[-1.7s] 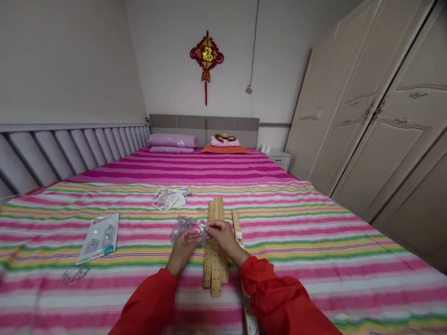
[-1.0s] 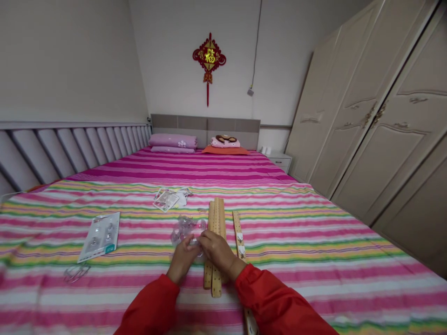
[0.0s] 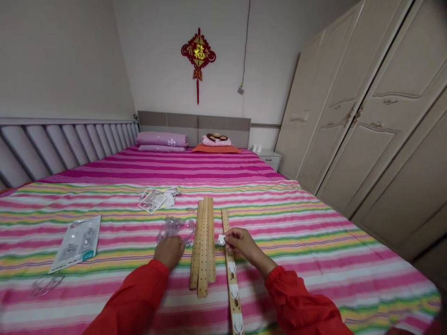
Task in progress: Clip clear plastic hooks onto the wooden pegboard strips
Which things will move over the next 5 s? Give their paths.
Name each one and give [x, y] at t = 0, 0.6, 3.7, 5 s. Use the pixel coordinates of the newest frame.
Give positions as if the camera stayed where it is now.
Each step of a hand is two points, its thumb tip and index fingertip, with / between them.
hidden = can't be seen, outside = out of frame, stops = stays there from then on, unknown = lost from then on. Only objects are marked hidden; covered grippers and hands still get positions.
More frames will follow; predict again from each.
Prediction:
white plastic hook: [221, 240] [231, 234] [227, 224] [228, 224]
left hand: [183, 240]/[180, 246] [215, 236]/[214, 237] [223, 227]/[225, 226] [172, 251]/[172, 250]
right hand: [222, 237]/[224, 238] [233, 233]/[233, 233] [230, 224]/[229, 228] [231, 244]/[229, 242]

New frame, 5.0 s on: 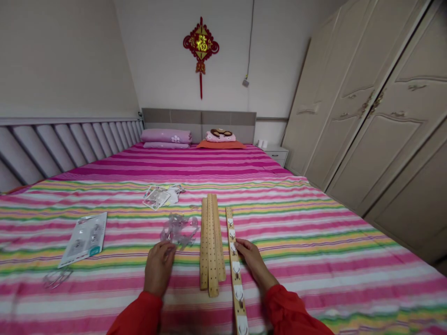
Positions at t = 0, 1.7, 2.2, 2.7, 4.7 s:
clear plastic hook: [170, 242] [225, 246] [226, 258] [229, 251] hidden
left hand: [174, 249]/[175, 247] [221, 240]/[221, 237] unknown
right hand: [235, 243]/[233, 241] [226, 252]/[228, 233] [224, 250]/[225, 246] [234, 243]/[235, 239] unknown

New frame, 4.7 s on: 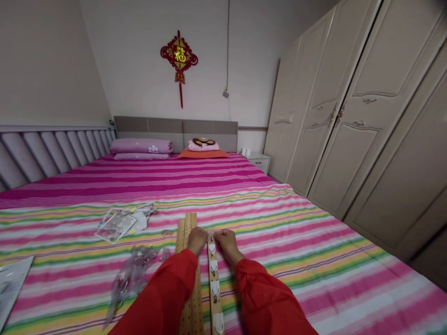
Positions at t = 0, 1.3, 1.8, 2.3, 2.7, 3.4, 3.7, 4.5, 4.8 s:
white plastic hook: [212, 248] [212, 248] [212, 248] [212, 248] [212, 248] [212, 248] [212, 249] [226, 235] [256, 224]
clear plastic hook: hidden [211, 237] [211, 237] [210, 239] [210, 239] [210, 239] [211, 238] [223, 225] [252, 214]
wooden strip with white hooks: [215, 288] [215, 288] [215, 288] [215, 288] [215, 288] [218, 295] [217, 298] [240, 285] [272, 265]

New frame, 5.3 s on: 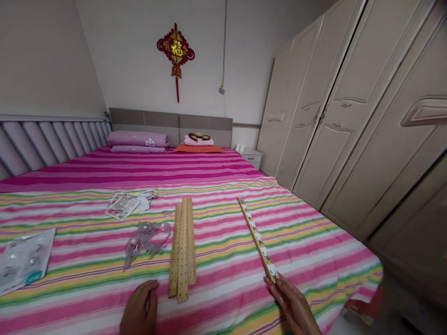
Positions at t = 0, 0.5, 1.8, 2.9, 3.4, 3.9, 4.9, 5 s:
stack of wooden pegboard strips: [180, 248] [180, 248] [162, 258] stops
wooden pegboard strip: [191, 241] [191, 241] [174, 247] [176, 250] [176, 251] [184, 254] [194, 249] [193, 250]
left hand: [155, 291]/[157, 285] [153, 288]/[155, 281] [154, 274]/[157, 270] [163, 281]/[162, 267] [156, 283]/[158, 271] [155, 286]/[158, 274] stops

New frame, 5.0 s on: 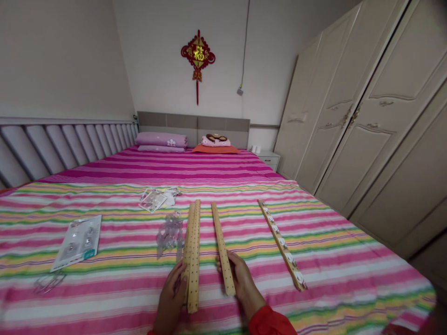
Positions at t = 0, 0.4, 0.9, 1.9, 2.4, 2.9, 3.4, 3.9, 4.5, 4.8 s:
clear plastic hook: hidden hidden hidden [167, 250] [187, 251] [214, 280] [222, 271] [222, 273] [222, 282] [222, 283]
left hand: [186, 275]/[187, 265] [185, 275]/[187, 266] [185, 275]/[186, 266] [169, 254]/[167, 258] [179, 256]/[175, 259] [209, 274]/[205, 274] [215, 258]/[212, 260] [221, 272]/[215, 273] [220, 281]/[215, 282] [218, 282]/[214, 282]
right hand: [226, 249]/[222, 253] [220, 253]/[218, 255] [217, 266]/[216, 255] [218, 260]/[217, 255] [223, 255]/[221, 254] [220, 270]/[216, 271] [226, 268]/[227, 271] [226, 268]/[228, 271] [226, 276]/[228, 276] [227, 277]/[228, 276]

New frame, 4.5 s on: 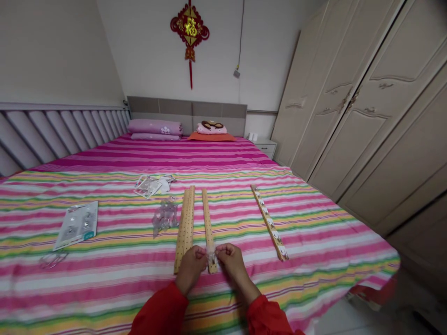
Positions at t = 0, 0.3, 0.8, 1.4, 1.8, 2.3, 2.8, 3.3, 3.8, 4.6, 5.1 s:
clear plastic hook: hidden hidden hidden hidden hidden hidden [167, 221] [160, 218] [179, 230] [194, 231] [208, 233]
left hand: [211, 255]/[206, 256] [209, 257]/[205, 256] [209, 259]/[206, 257] [206, 260]/[207, 258] [205, 260]/[209, 252] [190, 237]/[189, 237] [175, 225]/[174, 229] [165, 223]/[164, 229] [171, 231]/[171, 237] [188, 237]/[188, 237] [201, 241]/[202, 241]
right hand: [216, 251]/[218, 251] [217, 252]/[218, 251] [216, 252]/[217, 253] [216, 253]/[218, 252] [217, 255]/[219, 252] [219, 244]/[222, 253] [218, 244]/[222, 253] [219, 243]/[223, 253] [208, 235]/[209, 243] [208, 236]/[207, 241] [214, 232]/[214, 237]

